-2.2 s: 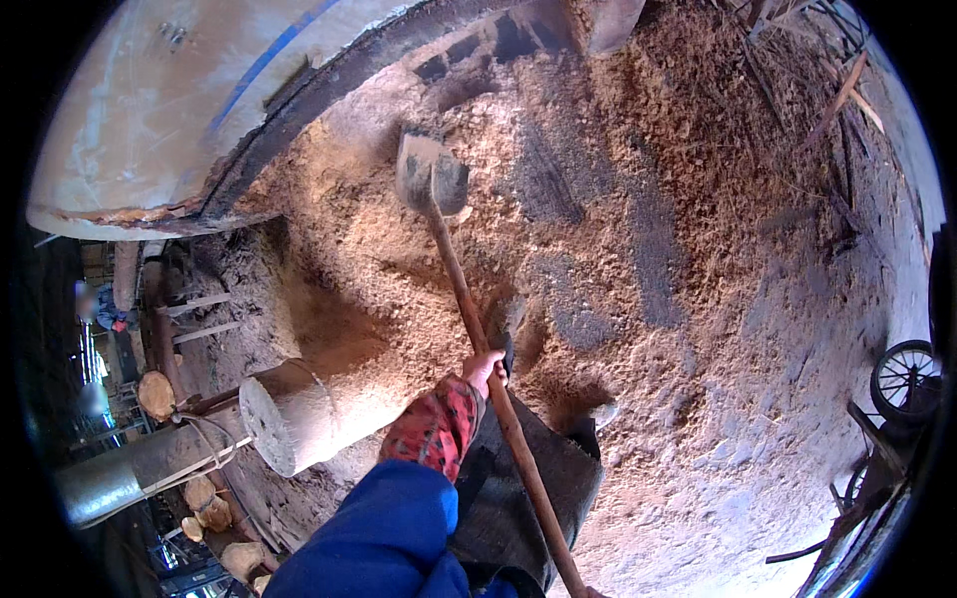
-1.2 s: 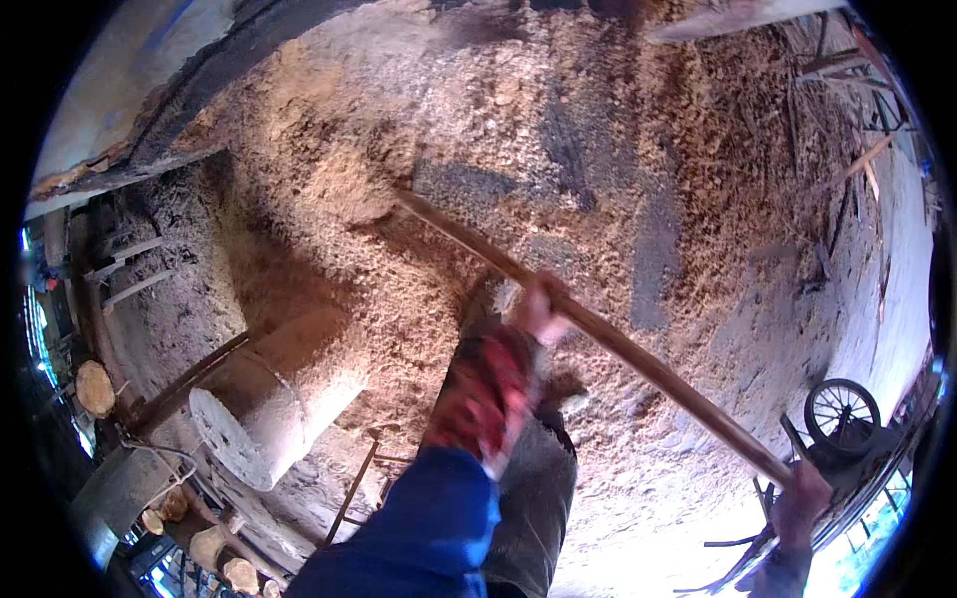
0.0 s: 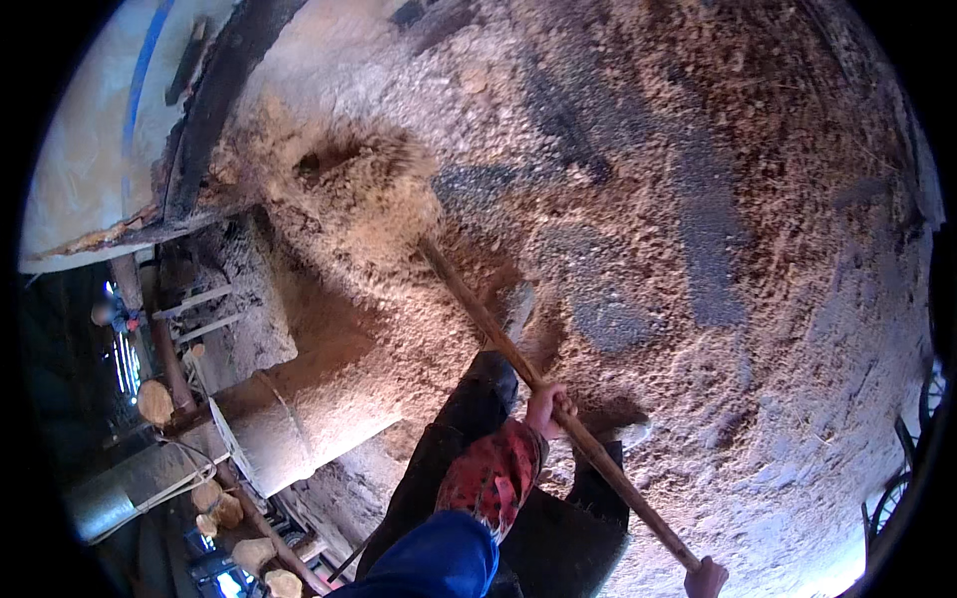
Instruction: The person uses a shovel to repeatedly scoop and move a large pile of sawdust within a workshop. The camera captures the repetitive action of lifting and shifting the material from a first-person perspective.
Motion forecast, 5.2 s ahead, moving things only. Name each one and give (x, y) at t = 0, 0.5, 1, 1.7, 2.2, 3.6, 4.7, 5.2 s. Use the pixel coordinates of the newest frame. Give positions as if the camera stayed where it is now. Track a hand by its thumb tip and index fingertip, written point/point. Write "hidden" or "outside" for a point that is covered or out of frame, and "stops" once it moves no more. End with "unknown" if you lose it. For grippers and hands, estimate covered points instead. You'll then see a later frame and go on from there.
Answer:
long wooden-handled shovel: (516, 359) (512, 348) (508, 276) (461, 162) (462, 133) (501, 175) (469, 98) (501, 186)
left hand: (563, 384)/(556, 395) (572, 438)/(561, 443) (558, 340)/(547, 347) (493, 174)/(488, 180) (484, 154)/(484, 161) (535, 253)/(526, 262) (499, 160)/(490, 169) (535, 236)/(528, 249)
right hand: (696, 567)/(701, 570) outside outside (554, 539)/(570, 543) (504, 511)/(523, 508) (511, 546)/(524, 547) (431, 428)/(453, 428) (470, 581)/(496, 572)

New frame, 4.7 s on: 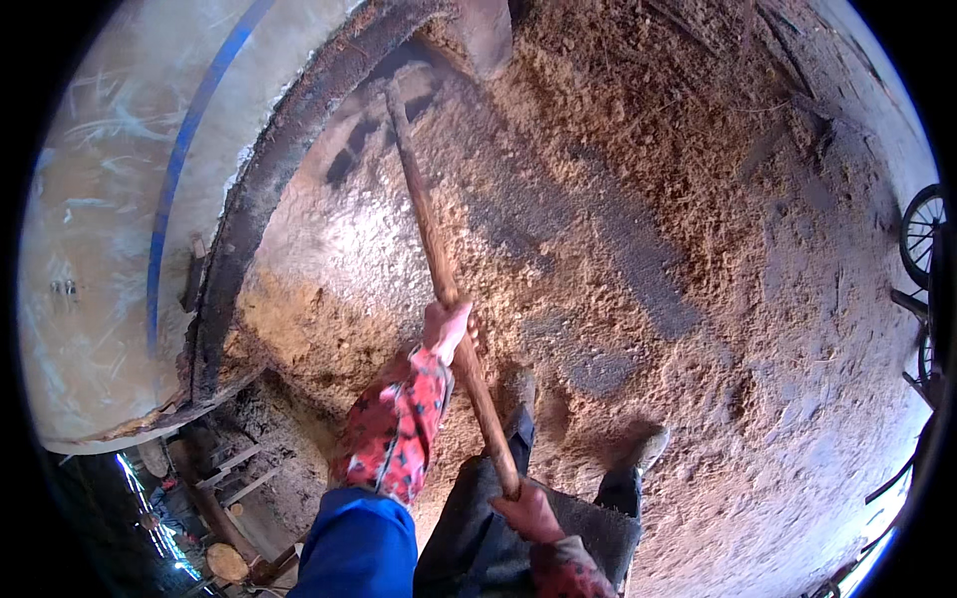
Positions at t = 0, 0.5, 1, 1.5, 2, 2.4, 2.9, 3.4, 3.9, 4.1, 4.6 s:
long wooden-handled shovel: (437, 262) (485, 324) (474, 383) (504, 412) (609, 422) (513, 376) (453, 350) (418, 310) (444, 312) (472, 310) (567, 350)
thin strip of scrap wood: hidden hidden hidden hidden hidden hidden hidden hidden (440, 138) (440, 138) (500, 183)
left hand: (474, 300)/(470, 308) (519, 350)/(518, 359) (528, 431)/(530, 441) (573, 478)/(566, 489) (703, 536)/(694, 545) (564, 419)/(571, 428) (492, 387)/(489, 395) (452, 320)/(446, 328) (471, 321)/(469, 327) (508, 333)/(502, 341) (651, 452)/(641, 458)
right hand: (498, 498)/(513, 493) (571, 591)/(588, 580) outside outside unknown

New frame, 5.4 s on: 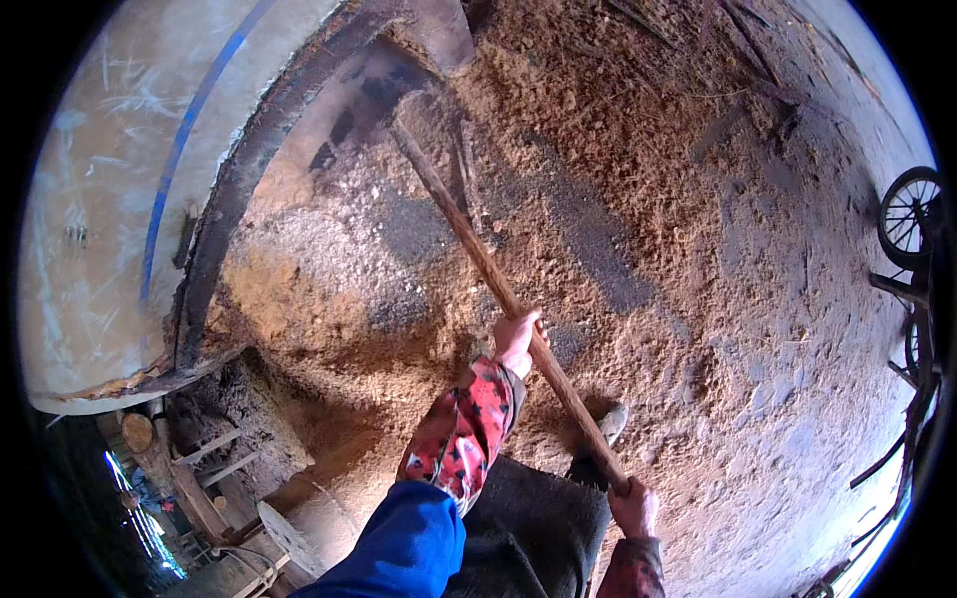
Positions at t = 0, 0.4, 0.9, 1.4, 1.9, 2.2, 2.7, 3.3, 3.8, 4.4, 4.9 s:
long wooden-handled shovel: (492, 275) (459, 274) (426, 200) (402, 216) (434, 278) (450, 346) (446, 395) (539, 408) (481, 341) (454, 327) (470, 358)
left hand: (538, 311)/(533, 319) (510, 315)/(506, 326) (471, 236)/(472, 246) (439, 282)/(434, 297) (458, 285)/(456, 296) (464, 347)/(468, 355) (466, 402)/(465, 413) (599, 436)/(596, 448) (477, 317)/(479, 330) (467, 317)/(472, 325) (497, 361)/(496, 369)
right hand: (614, 492)/(625, 491) (581, 501)/(593, 498) (544, 413)/(561, 414) (436, 436)/(450, 440) (531, 540)/(548, 538) outside outside outside (752, 543)/(776, 530) (668, 456)/(679, 452) (663, 497)/(670, 495)

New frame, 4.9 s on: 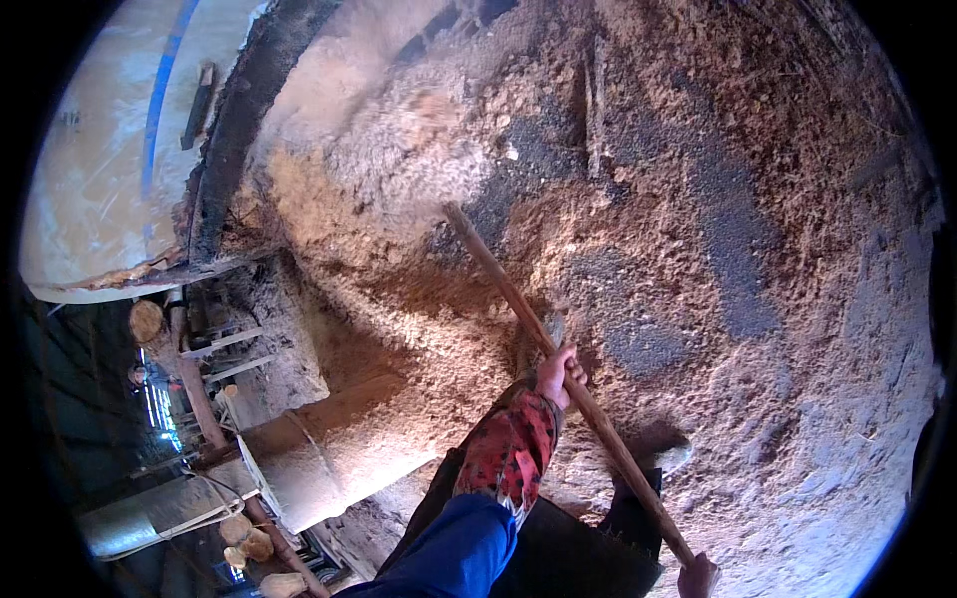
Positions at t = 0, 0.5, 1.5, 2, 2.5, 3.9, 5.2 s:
long wooden-handled shovel: (538, 332) (568, 387) (458, 171) (554, 358) (615, 426) (486, 293) (579, 176)
thin strip of scrap wood: (597, 108) (597, 108) (597, 108) (597, 108) (597, 108) (597, 108) (517, 4)
left hand: (573, 348)/(567, 358) (625, 465)/(614, 473) (488, 180)/(483, 188) (628, 497)/(620, 517) outside (528, 318)/(520, 330) (692, 353)/(686, 384)
right hand: (686, 565)/(693, 567) outside (533, 511)/(548, 506) outside unknown

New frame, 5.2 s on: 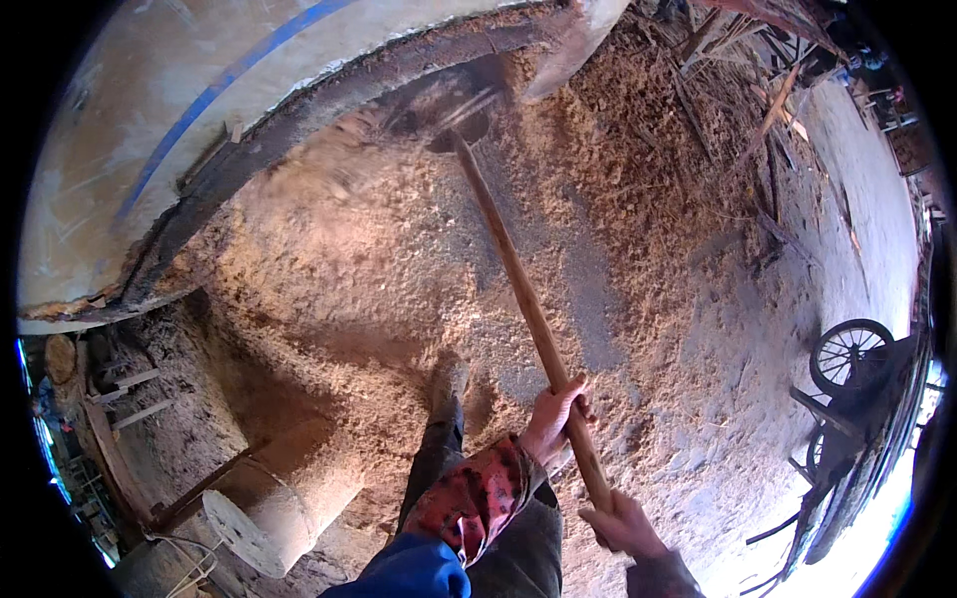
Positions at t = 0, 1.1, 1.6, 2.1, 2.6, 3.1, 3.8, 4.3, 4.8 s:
long wooden-handled shovel: (526, 299) (509, 328) (445, 303) (441, 272) (455, 265) (444, 264) (471, 366) (585, 420) (487, 303)
left hand: (582, 381)/(580, 395) (540, 367)/(536, 375) (481, 337)/(476, 345) (483, 315)/(475, 320) (485, 312)/(477, 317) (465, 316)/(462, 321) (507, 414)/(501, 420) (677, 527)/(673, 532) (539, 324)/(543, 333)
right hand: (584, 517)/(595, 522) (567, 549)/(577, 549) (543, 514)/(554, 510) (534, 480)/(547, 483) (508, 494)/(517, 493) (485, 492)/(489, 492) (556, 594)/(562, 593) (681, 555)/(686, 552) (697, 479)/(704, 486)

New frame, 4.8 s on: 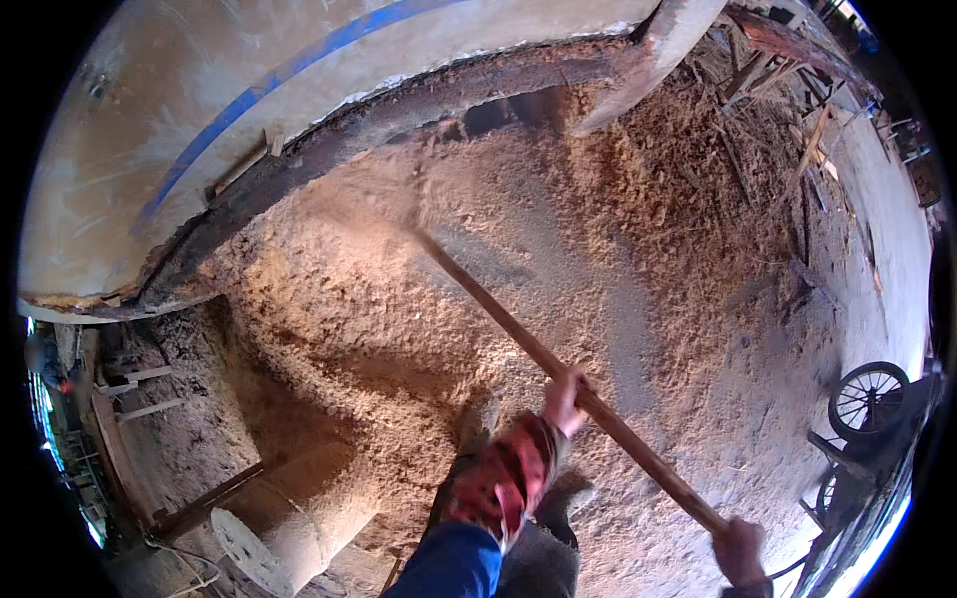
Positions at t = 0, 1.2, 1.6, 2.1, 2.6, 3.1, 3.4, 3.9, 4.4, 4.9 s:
long wooden-handled shovel: (535, 350) (516, 425) (495, 413) (492, 395) (498, 407) (499, 403) (484, 382) (463, 307) (437, 348) (436, 381)
left hand: (586, 373)/(589, 383) (572, 507)/(567, 511) (556, 541)/(550, 544) (555, 537)/(548, 542) (554, 527)/(548, 533) (562, 523)/(556, 528) (536, 474)/(531, 480) (488, 330)/(482, 339) (488, 420)/(481, 427) (491, 456)/(483, 465)
right hand: (726, 530)/(731, 537) outside outside (541, 560)/(544, 567) (552, 559)/(554, 563) outside outside (529, 528)/(536, 524) (532, 586)/(540, 578) outside

